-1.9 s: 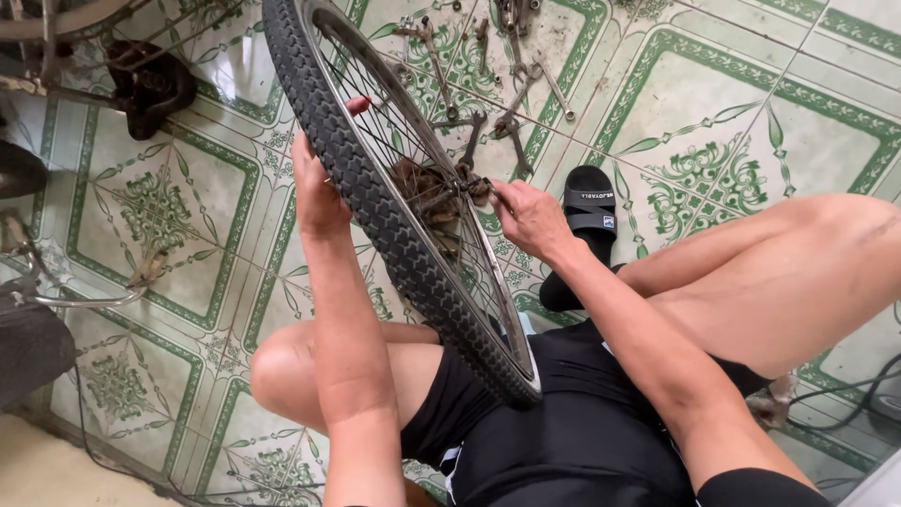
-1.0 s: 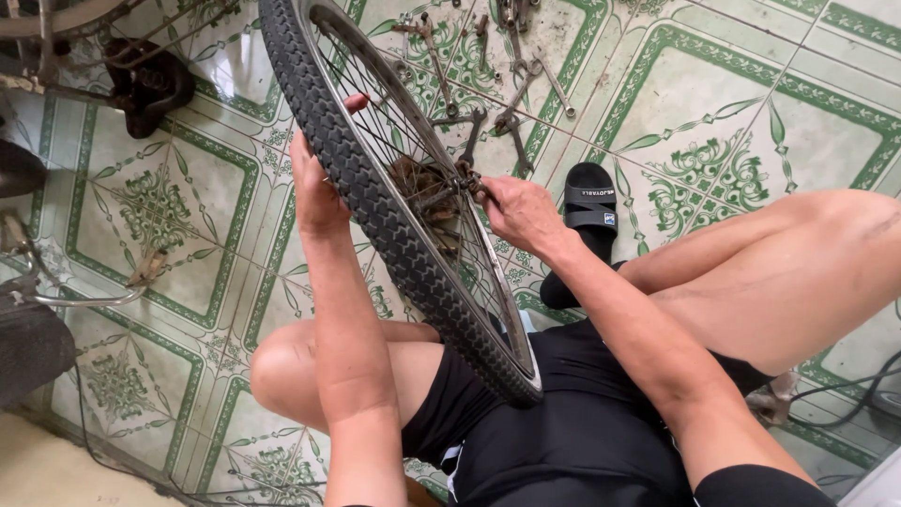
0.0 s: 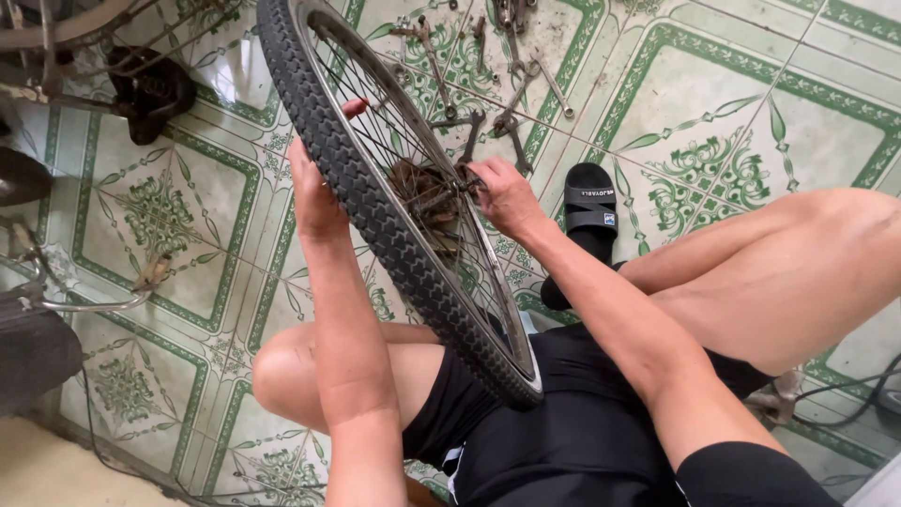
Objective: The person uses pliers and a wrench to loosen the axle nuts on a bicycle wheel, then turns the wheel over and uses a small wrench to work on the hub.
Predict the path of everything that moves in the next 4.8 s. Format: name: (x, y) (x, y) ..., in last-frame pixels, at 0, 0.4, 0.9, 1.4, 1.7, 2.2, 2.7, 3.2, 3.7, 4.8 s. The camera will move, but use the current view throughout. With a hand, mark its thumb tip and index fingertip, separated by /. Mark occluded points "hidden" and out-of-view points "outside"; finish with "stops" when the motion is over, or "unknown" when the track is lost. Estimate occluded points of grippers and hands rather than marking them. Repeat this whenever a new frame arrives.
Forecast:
small metal wrench: (472, 176) (495, 188) (486, 196) (483, 193) (482, 189) (475, 182) (496, 198) (488, 200) (486, 200) (493, 195)
left hand: (327, 131)/(351, 103) (335, 140)/(343, 98) (335, 141)/(342, 101) (336, 140)/(342, 101) (336, 141)/(346, 101) (343, 140)/(356, 104) (344, 143)/(348, 102) (344, 141)/(351, 106) (340, 140)/(351, 105) (332, 134)/(354, 104)
right hand: (481, 188)/(472, 168) (495, 205)/(502, 202) (487, 203)/(481, 188) (484, 197)/(483, 189) (484, 195)/(484, 188) (480, 189)/(471, 167) (499, 209)/(494, 193) (494, 209)/(489, 194) (488, 210)/(489, 201) (497, 205)/(494, 193)

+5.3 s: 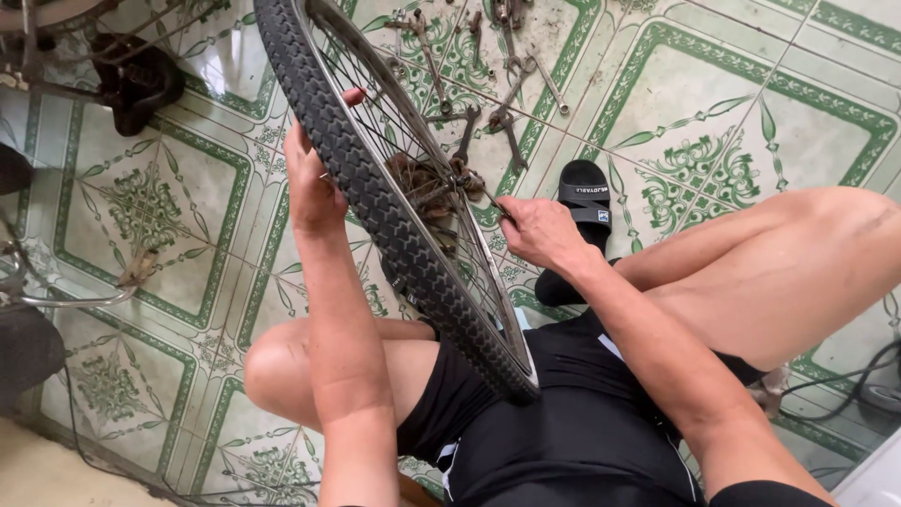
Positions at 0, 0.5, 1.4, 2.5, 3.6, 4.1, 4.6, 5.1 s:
small metal wrench: (498, 206) (493, 202) (472, 181) (497, 209) (473, 189) (488, 194) (494, 208) (492, 206)
left hand: (335, 134)/(339, 93) (334, 132)/(342, 92) (328, 131)/(356, 104) (337, 139)/(340, 93) (327, 131)/(347, 99) (331, 142)/(334, 91) (335, 145)/(343, 96) (338, 143)/(346, 91)
right hand: (504, 219)/(500, 210) (498, 216)/(499, 212) (482, 188)/(469, 170) (501, 225)/(507, 218) (479, 191)/(474, 181) (488, 210)/(488, 199) (498, 224)/(498, 215) (499, 222)/(501, 214)

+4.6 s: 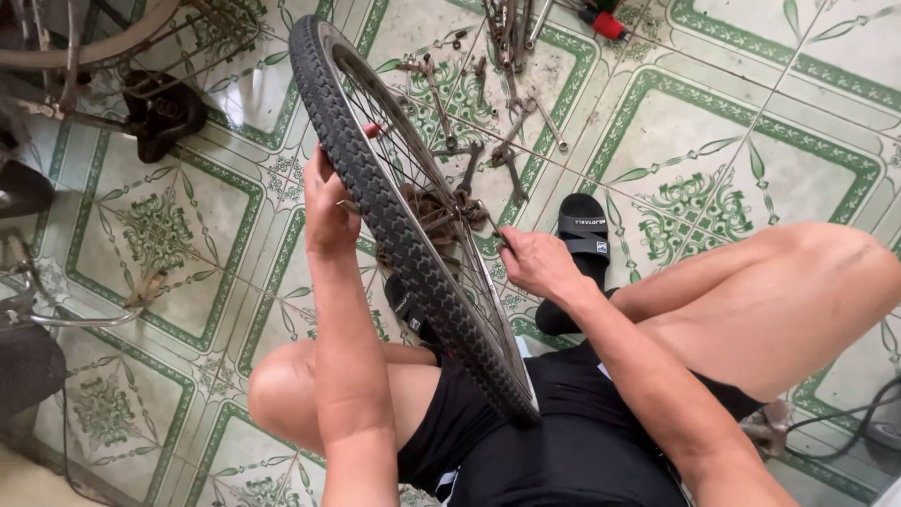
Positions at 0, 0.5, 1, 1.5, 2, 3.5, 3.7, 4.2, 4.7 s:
small metal wrench: (498, 234) (497, 231) (487, 220) (486, 213) (496, 228) (469, 197) (486, 212) (498, 230) (496, 229)
left hand: (352, 172)/(361, 127) (355, 170)/(363, 123) (351, 157)/(361, 124) (338, 157)/(364, 128) (350, 161)/(355, 127) stops
right hand: (502, 249)/(502, 240) (503, 247)/(506, 239) (491, 230)/(494, 228) (494, 220)/(490, 207) (501, 245)/(504, 238) (479, 207)/(468, 185) (496, 223)/(492, 213) (502, 247)/(501, 232) (500, 244)/(501, 231)

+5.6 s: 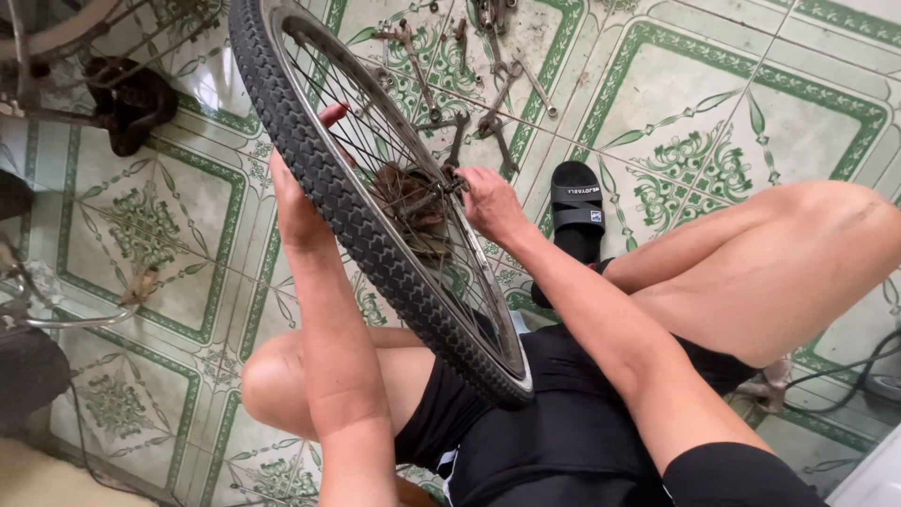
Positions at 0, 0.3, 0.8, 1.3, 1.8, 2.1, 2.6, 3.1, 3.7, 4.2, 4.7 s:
small metal wrench: (458, 180) (463, 185) (488, 214) (482, 213) (483, 214) (482, 213) (476, 207) (454, 179) (486, 210) (482, 210) (470, 199)
right hand: (468, 191)/(460, 171) (473, 192)/(466, 178) (489, 227)/(495, 217) (485, 228)/(493, 222) (485, 228)/(493, 221) (485, 229)/(493, 223) (480, 221)/(484, 216) (463, 191)/(449, 167) (488, 225)/(487, 209) (487, 223)/(485, 211) (476, 210)/(477, 205)

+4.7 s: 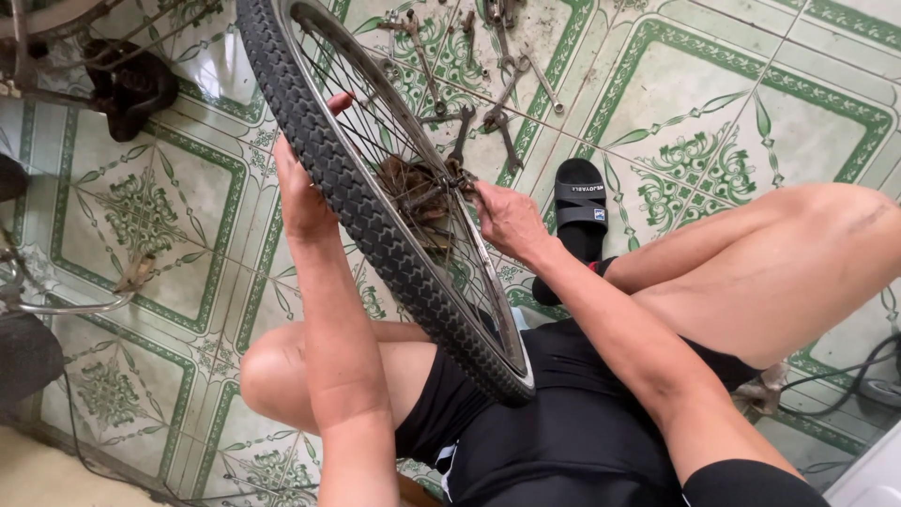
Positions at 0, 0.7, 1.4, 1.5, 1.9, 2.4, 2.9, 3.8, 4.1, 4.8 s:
small metal wrench: (472, 189) (478, 184) (491, 198) (489, 197) (483, 196) (479, 195) (458, 169) (495, 203) (491, 204) (486, 202)
left hand: (310, 131)/(339, 100) (309, 134)/(328, 93) (315, 142)/(314, 101) (313, 139)/(307, 87) (310, 122)/(317, 82) (314, 126)/(318, 85) (307, 127)/(306, 84) (309, 124)/(327, 87) (311, 123)/(326, 87) (308, 121)/(321, 82)
right hand: (477, 200)/(479, 195) (481, 194)/(479, 190) (491, 208)/(496, 204) (491, 208)/(498, 205) (491, 211)/(498, 208) (486, 209)/(493, 209) (466, 177)/(458, 161) (492, 215)/(494, 200) (488, 215)/(491, 204) (486, 217)/(486, 201)

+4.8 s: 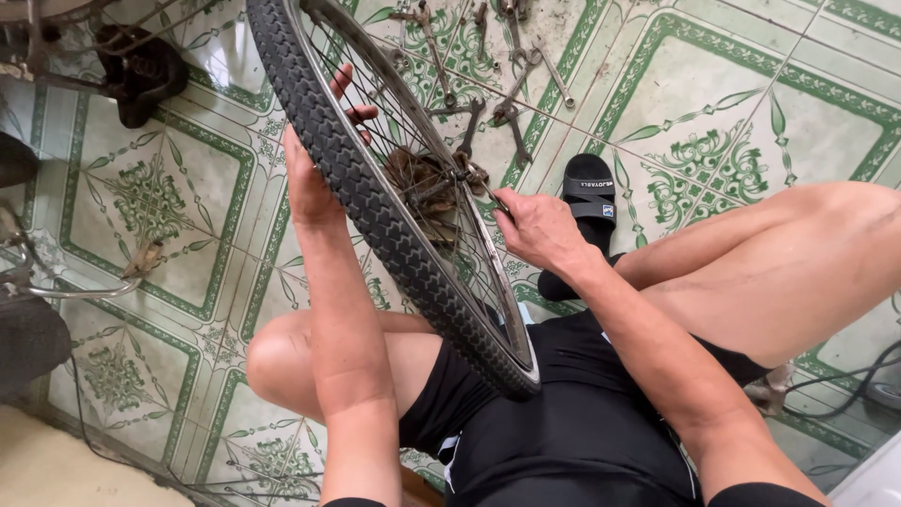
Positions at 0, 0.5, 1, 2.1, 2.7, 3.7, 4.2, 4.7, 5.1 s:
small metal wrench: (497, 200) (494, 198) (472, 173) (493, 198) (491, 179) (494, 200) (488, 193) (489, 194) (469, 172)
left hand: (322, 115)/(335, 76) (318, 116)/(328, 74) (320, 116)/(324, 77) (314, 114)/(334, 77) (316, 121)/(317, 73) (322, 117)/(324, 73) stops
right hand: (497, 215)/(497, 199) (496, 211)/(495, 197) (480, 178)/(472, 163) (495, 213)/(491, 196) (499, 202)/(493, 184) (498, 214)/(495, 197) (495, 208)/(490, 195) (496, 208)/(494, 199) (477, 179)/(466, 159)

